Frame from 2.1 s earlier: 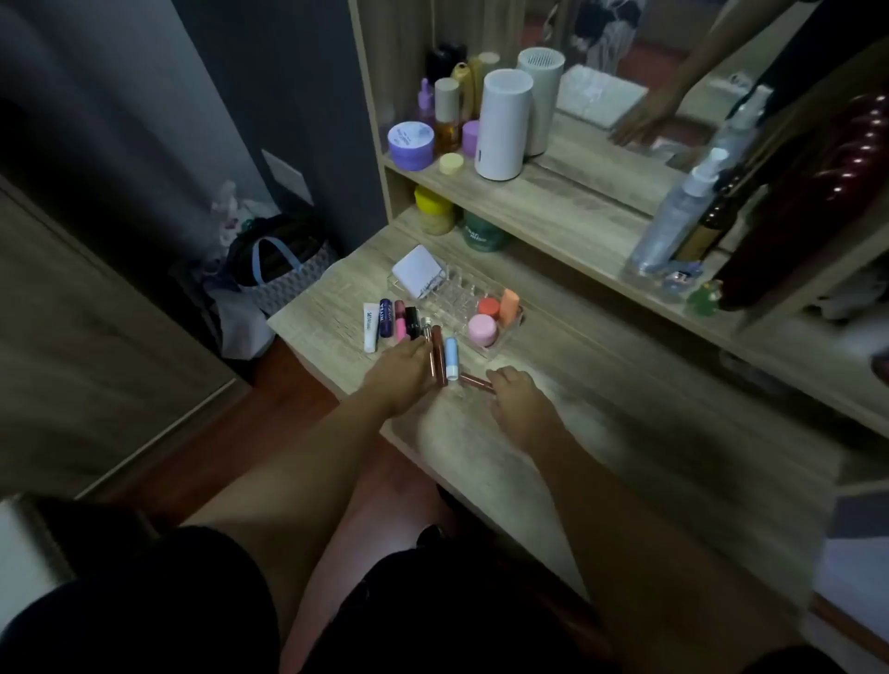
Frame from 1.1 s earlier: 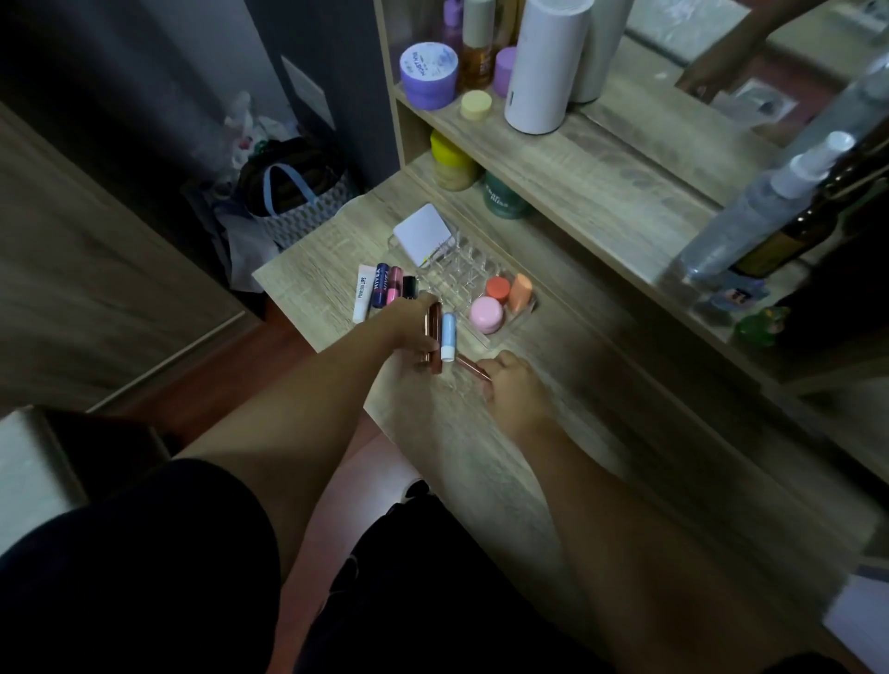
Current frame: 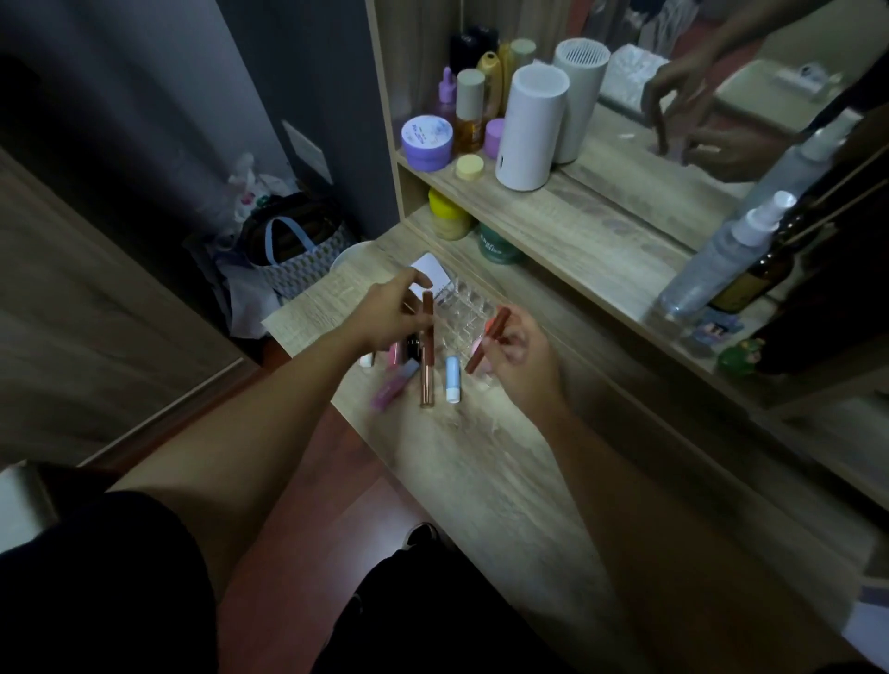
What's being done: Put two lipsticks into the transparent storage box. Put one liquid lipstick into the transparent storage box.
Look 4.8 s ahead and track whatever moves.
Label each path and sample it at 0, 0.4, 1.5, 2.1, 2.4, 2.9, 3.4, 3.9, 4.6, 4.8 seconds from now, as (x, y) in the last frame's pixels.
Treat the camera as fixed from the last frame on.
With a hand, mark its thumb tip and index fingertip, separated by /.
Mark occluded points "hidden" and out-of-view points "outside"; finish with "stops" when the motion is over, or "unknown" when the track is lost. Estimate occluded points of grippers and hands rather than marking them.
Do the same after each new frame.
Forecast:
copper-brown slim lipstick: (428, 327) (441, 260) (455, 276) stops
reddish-brown slim lipstick: (486, 341) (484, 268) (470, 281) stops
mauve liquid lipstick with blue cap: (396, 385) (396, 385) (396, 385) (396, 385) (396, 385) (400, 378) (378, 384) (418, 278) (432, 283) (433, 283)
gold mascara with silver top: (426, 385) (426, 385) (426, 385) (426, 385) (426, 385) (424, 371) (424, 368) (494, 285) (492, 286) (487, 293)
left hand: (429, 313)/(426, 290) (438, 249)/(435, 242) (449, 271)/(455, 262) (450, 271)/(457, 258) (433, 276)/(442, 253) (401, 398)/(389, 385) (376, 405)/(370, 389) (421, 285)/(421, 270) (436, 288)/(429, 282) (436, 290)/(432, 283)
right hand: (488, 336)/(497, 306) (494, 266)/(495, 250) (467, 287)/(471, 281) (468, 292)/(475, 282) (473, 303)/(484, 290) (435, 358)/(437, 354) (419, 361)/(435, 340) (500, 275)/(521, 248) (499, 287)/(498, 272) (492, 290)/(494, 281)

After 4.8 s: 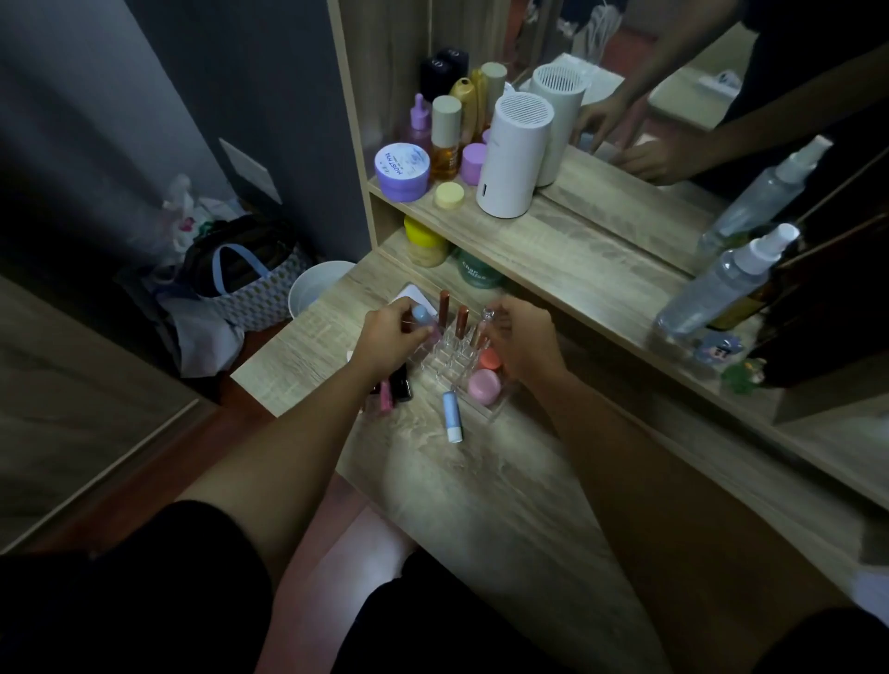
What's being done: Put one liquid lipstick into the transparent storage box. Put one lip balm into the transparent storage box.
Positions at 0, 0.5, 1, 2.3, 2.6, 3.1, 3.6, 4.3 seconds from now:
light blue lip balm: (451, 417) (451, 417) (451, 417) (445, 411) (462, 369) (472, 355) (465, 350) (466, 348)
white squeeze tube: (359, 384) (359, 384) (359, 384) (346, 385) (377, 339) (403, 338) (420, 336) (418, 332)
left hand: (428, 327)/(422, 320) (436, 329)/(426, 320) (403, 335)/(401, 312) (361, 392)/(346, 382) (387, 351)/(378, 338) (406, 352)/(402, 334) (414, 341)/(417, 337) (425, 342)/(422, 325)
right hand: (488, 324)/(488, 313) (475, 320)/(483, 315) (479, 328)/(494, 311) (440, 423)/(448, 403) (456, 370)/(460, 368) (467, 362)/(471, 355) (464, 355)/(469, 351) (467, 348)/(472, 349)

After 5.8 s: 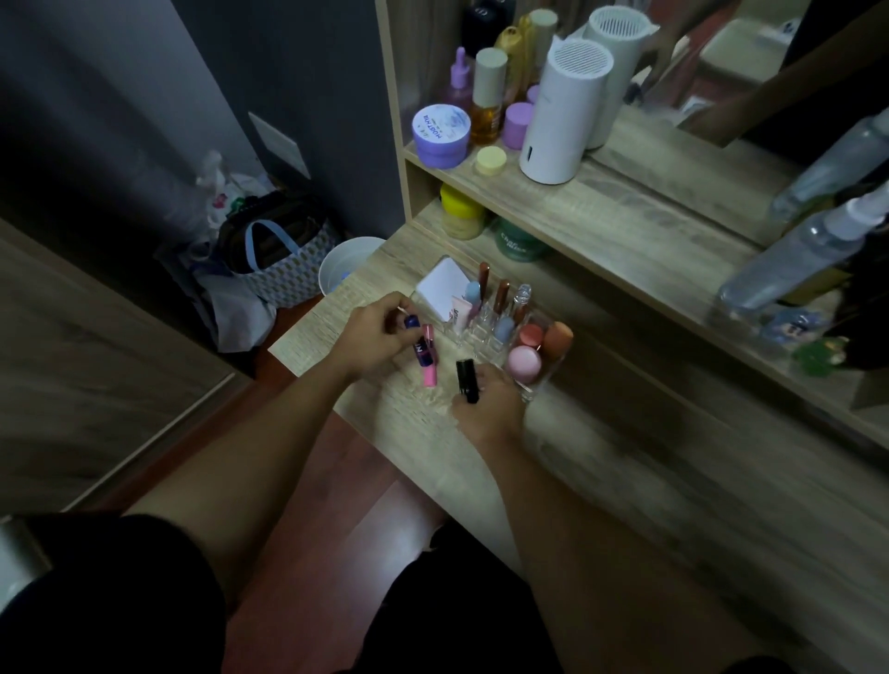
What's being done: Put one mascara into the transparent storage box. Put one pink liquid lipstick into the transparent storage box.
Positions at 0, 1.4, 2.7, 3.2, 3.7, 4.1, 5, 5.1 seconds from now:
navy blue lip balm: (418, 341) (488, 310) (495, 319) stops
black lipstick with silver end: (468, 381) (494, 342) stops
pink liquid lipstick: (429, 357) (429, 357) (429, 357) (427, 360) (449, 340) (468, 328) (491, 332) (491, 332)
left hand: (418, 334)/(416, 319) (485, 311)/(493, 297) (418, 329)/(419, 327) (442, 346)/(421, 349) (446, 332)/(438, 321) (471, 332)/(468, 309) (424, 312)/(419, 301) (412, 305)/(407, 290)
right hand: (462, 399)/(470, 372) (489, 358)/(493, 341) (465, 419)/(465, 388) (461, 428)/(469, 386) (462, 427)/(471, 385) (461, 428)/(471, 387) (489, 405)/(523, 398) (493, 393)/(548, 382)

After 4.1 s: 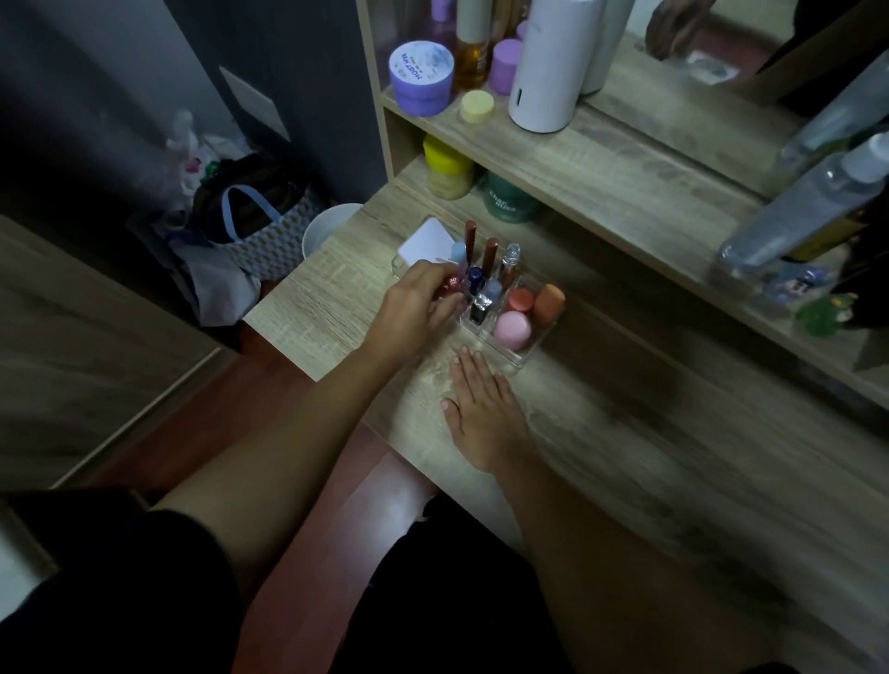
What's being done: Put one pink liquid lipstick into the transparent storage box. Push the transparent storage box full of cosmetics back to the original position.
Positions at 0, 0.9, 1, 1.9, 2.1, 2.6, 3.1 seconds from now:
pink liquid lipstick: (451, 288) (476, 292) stops
transparent storage box: (476, 288) (476, 288) (476, 288) (481, 296) (500, 307) (629, 385) (745, 465)
left hand: (456, 296)/(453, 270) (406, 275)/(401, 263) (394, 268)/(389, 252) (409, 289)/(422, 253) (429, 301)/(441, 263) (573, 376)/(565, 326) (670, 453)/(678, 402)
right hand: (448, 397)/(458, 355) (477, 373)/(513, 366) (481, 360)/(538, 349) (488, 351)/(564, 331) (511, 364)/(589, 342) (628, 439)/(704, 421) (743, 523)/(811, 502)

